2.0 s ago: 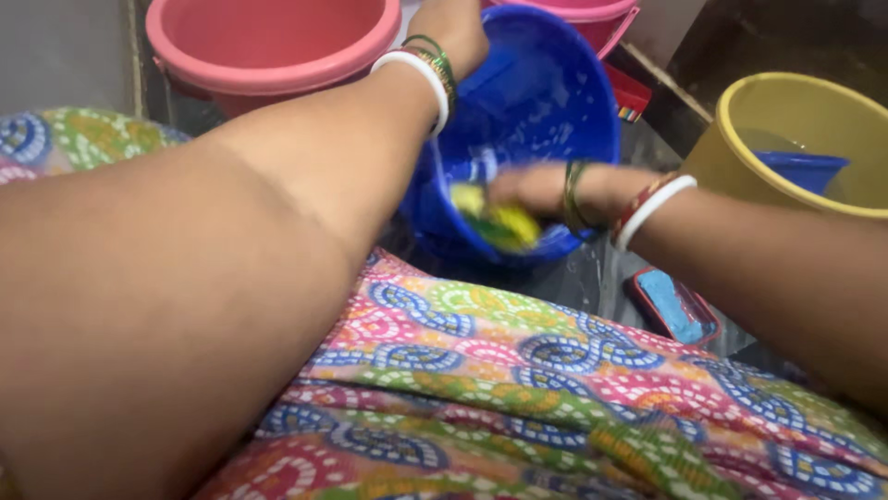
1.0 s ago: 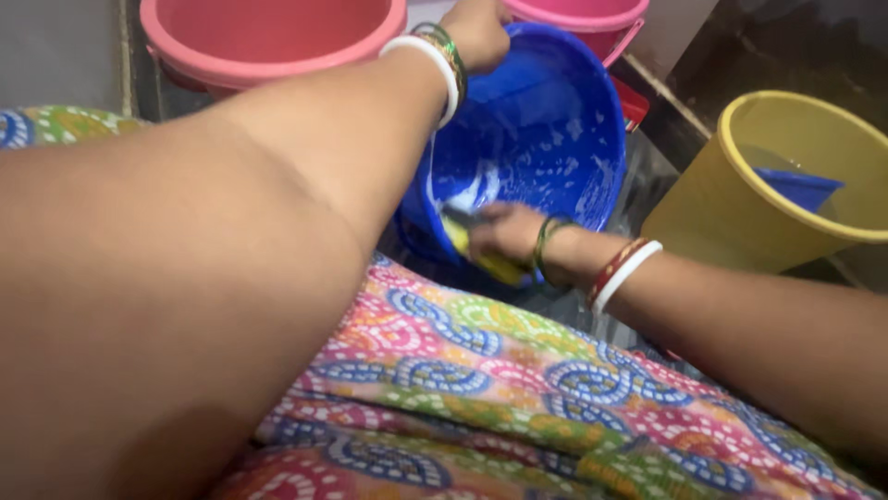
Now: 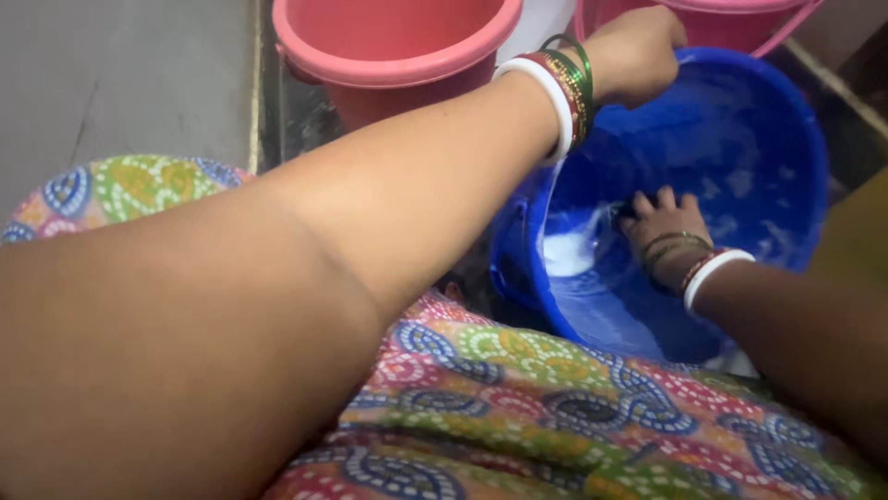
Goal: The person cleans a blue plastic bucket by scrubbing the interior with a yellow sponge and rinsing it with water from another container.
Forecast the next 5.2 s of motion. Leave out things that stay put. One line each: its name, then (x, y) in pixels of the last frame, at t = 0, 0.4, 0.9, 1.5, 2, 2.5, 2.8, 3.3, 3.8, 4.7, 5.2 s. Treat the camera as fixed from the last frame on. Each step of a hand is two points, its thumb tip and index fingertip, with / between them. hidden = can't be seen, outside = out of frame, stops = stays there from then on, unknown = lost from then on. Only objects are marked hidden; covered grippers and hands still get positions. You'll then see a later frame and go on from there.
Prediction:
blue plastic bucket: (666, 206) (667, 219) (682, 216) (688, 219) (679, 203) (644, 153) (640, 149) (638, 148) (656, 151) (624, 172) (643, 201)
yellow scrubber with dark grip: (627, 222) (557, 279) (568, 284) (580, 290) (575, 229) (602, 211) (617, 230) (595, 219) (599, 184) (606, 278) (624, 283)
left hand: (661, 72)/(675, 77) (693, 95)/(719, 90) (707, 80)/(726, 80) (698, 78)/(721, 71) (686, 59)/(705, 49) (605, 31)/(598, 35) (604, 63)/(567, 42) (574, 52)/(570, 36) (604, 43)/(607, 34) (594, 46)/(609, 34) (623, 103)/(638, 78)
right hand: (636, 250)/(626, 235) (620, 226)/(614, 210) (555, 276)/(552, 259) (613, 262)/(620, 241) (565, 243)/(570, 233) (591, 258)/(625, 197) (622, 277)/(641, 217) (594, 275)/(607, 197) (580, 214)/(606, 168) (632, 285)/(618, 237) (614, 295)/(613, 265)

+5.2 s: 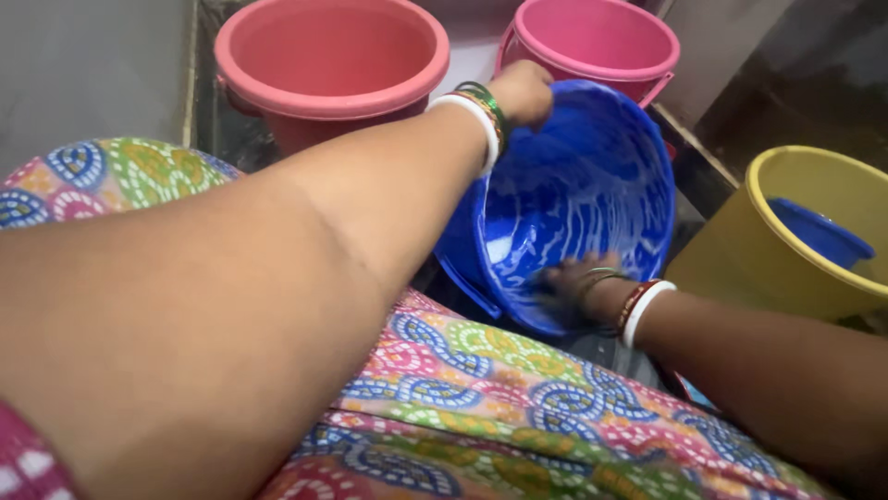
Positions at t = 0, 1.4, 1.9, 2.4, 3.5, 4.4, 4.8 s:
blue plastic bucket: (563, 208) (566, 193) (600, 236) (591, 227) (575, 267) (574, 243) (567, 238)
yellow scrubber with dark grip: (552, 283) (495, 201) (486, 274) (487, 293) (492, 314) (486, 274) (472, 249)
left hand: (536, 122)/(547, 100) (560, 97)/(560, 79) (597, 133)/(602, 110) (587, 112)/(581, 97) (548, 176)/(562, 139) (506, 175)/(535, 142) (529, 138)/(542, 127)
right hand: (544, 295)/(542, 268) (480, 197)/(477, 222) (466, 250)/(468, 253) (462, 271)/(467, 260) (477, 311)/(508, 271) (477, 289)/(493, 245) (456, 244)/(474, 227)

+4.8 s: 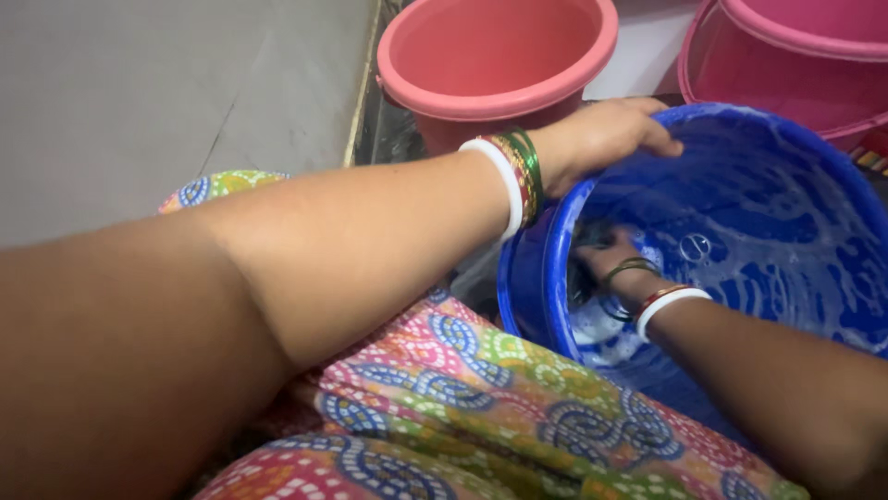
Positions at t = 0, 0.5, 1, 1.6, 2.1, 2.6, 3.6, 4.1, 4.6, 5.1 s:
blue plastic bucket: (708, 271) (712, 279) (707, 277) (705, 286) (722, 267) (704, 276) (719, 270) (723, 271) (712, 289) (700, 268)
yellow scrubber with dark grip: (588, 258) (568, 340) hidden hidden (629, 306) (643, 309) hidden hidden (613, 320) hidden
left hand: (676, 153)/(696, 139) (651, 173)/(690, 146) (659, 172)/(695, 143) (694, 184)/(729, 151) (617, 211)/(617, 154) (697, 186)/(729, 168) (691, 185)/(720, 162) (698, 185)/(725, 164) (703, 205)/(689, 122) (685, 159)/(721, 120)
right hand: (570, 252)/(594, 236) (575, 345)/(551, 302) (543, 286)/(542, 276) (552, 318)/(543, 295) (620, 297)/(631, 287) (602, 340)/(591, 320) (573, 287)/(566, 277) (560, 290)/(558, 281) (607, 314)/(619, 301) (562, 322)/(559, 299)

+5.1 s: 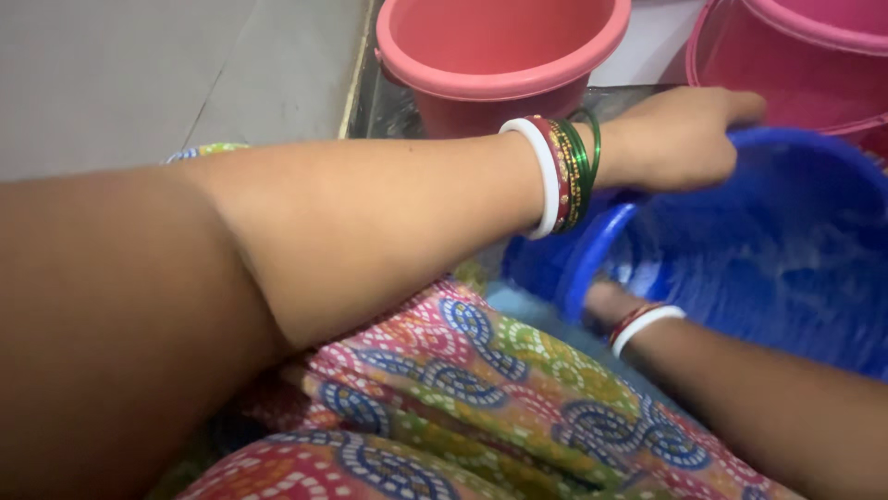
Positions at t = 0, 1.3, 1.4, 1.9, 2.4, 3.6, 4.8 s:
blue plastic bucket: (715, 271) (716, 281) (720, 282) (730, 282) (715, 262) (695, 235) (707, 188)
yellow scrubber with dark grip: hidden (609, 281) (587, 335) (598, 343) (593, 314) (639, 228) outside
left hand: (713, 154)/(755, 115) (698, 165)/(734, 133) (703, 167)/(737, 135) (740, 169)/(770, 142) (718, 146)/(747, 119) (674, 105)/(675, 88) (645, 159)/(612, 147)
right hand: (561, 315)/(560, 291) (589, 296)/(612, 264) (561, 327)/(582, 301) (545, 319)/(545, 298) (546, 300)/(536, 290) (653, 193)/(645, 205) outside

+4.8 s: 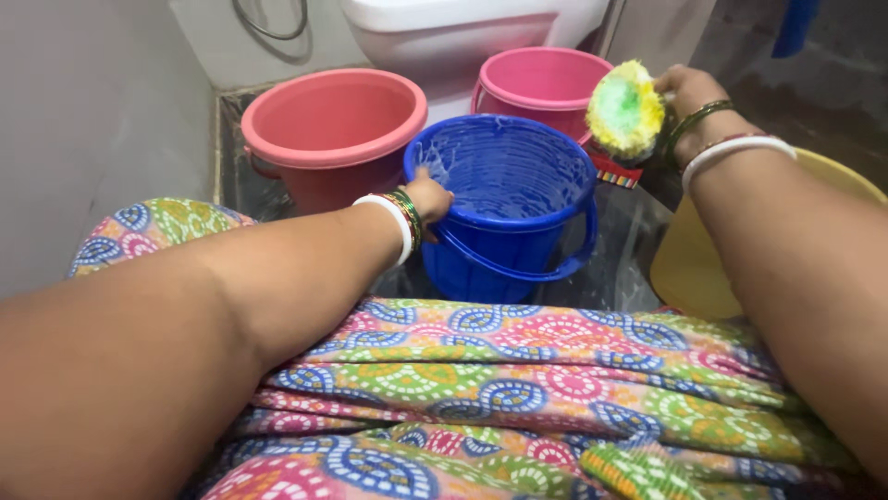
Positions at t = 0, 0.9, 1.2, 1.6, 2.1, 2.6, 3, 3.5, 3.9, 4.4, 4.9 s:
blue plastic bucket: (499, 203) (491, 196) (495, 198) (489, 193) (524, 212) (538, 232) (545, 237) (543, 244) (537, 237) (520, 236) (527, 245)
yellow scrubber with dark grip: (626, 111) (566, 193) (501, 227) (565, 186) (561, 142) (594, 139) (536, 135) (502, 161) (553, 136) (585, 159) (612, 178)
left hand: (452, 192)/(430, 189) (439, 200)/(450, 217) (429, 204)/(439, 225) (438, 199)/(433, 210) (465, 167)/(449, 162) (504, 197)/(500, 190) (506, 204)/(505, 198) (503, 208)/(499, 202) (508, 198)/(488, 199) (503, 190)/(495, 192) (509, 199)/(508, 194)
right hand: (653, 80)/(636, 92) (559, 230)/(568, 195) (508, 257)/(517, 219) (557, 219)/(562, 186) (545, 150)/(562, 120) (580, 149)/(604, 120) (538, 169)/(547, 128) (513, 191)/(512, 145) (546, 166)/(560, 134) (573, 163)/(589, 141) (590, 174)/(603, 151)

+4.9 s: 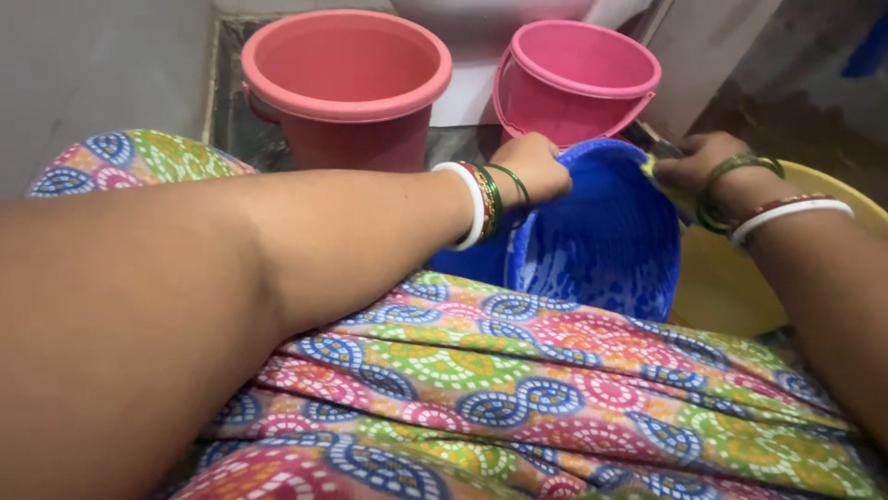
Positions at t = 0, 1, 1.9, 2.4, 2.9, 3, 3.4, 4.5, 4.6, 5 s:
blue plastic bucket: (569, 233) (527, 212) (527, 215) (529, 216) (526, 219) (527, 220) (519, 213) (511, 220) (510, 221) (521, 213)
yellow scrubber with dark grip: (665, 169) (560, 124) (624, 149) (610, 135) (602, 138) (619, 151) (558, 133) (610, 172) (606, 166) (581, 136)
left hand: (557, 182)/(554, 176) (544, 179)/(532, 165) (528, 199)/(505, 199) (530, 199)/(515, 199) (532, 204)/(516, 205) (529, 208)/(512, 207) (521, 201)/(501, 201) (520, 182)/(504, 164) (523, 175)/(513, 162) (536, 194)/(522, 186)
right hand: (643, 163)/(658, 139) (562, 163)/(575, 110) (618, 162)/(632, 127) (594, 147)/(600, 103) (605, 153)/(603, 117) (607, 159)/(613, 126) (570, 153)/(562, 108) (599, 170)/(604, 137) (592, 163)/(602, 131) (571, 160)/(590, 125)

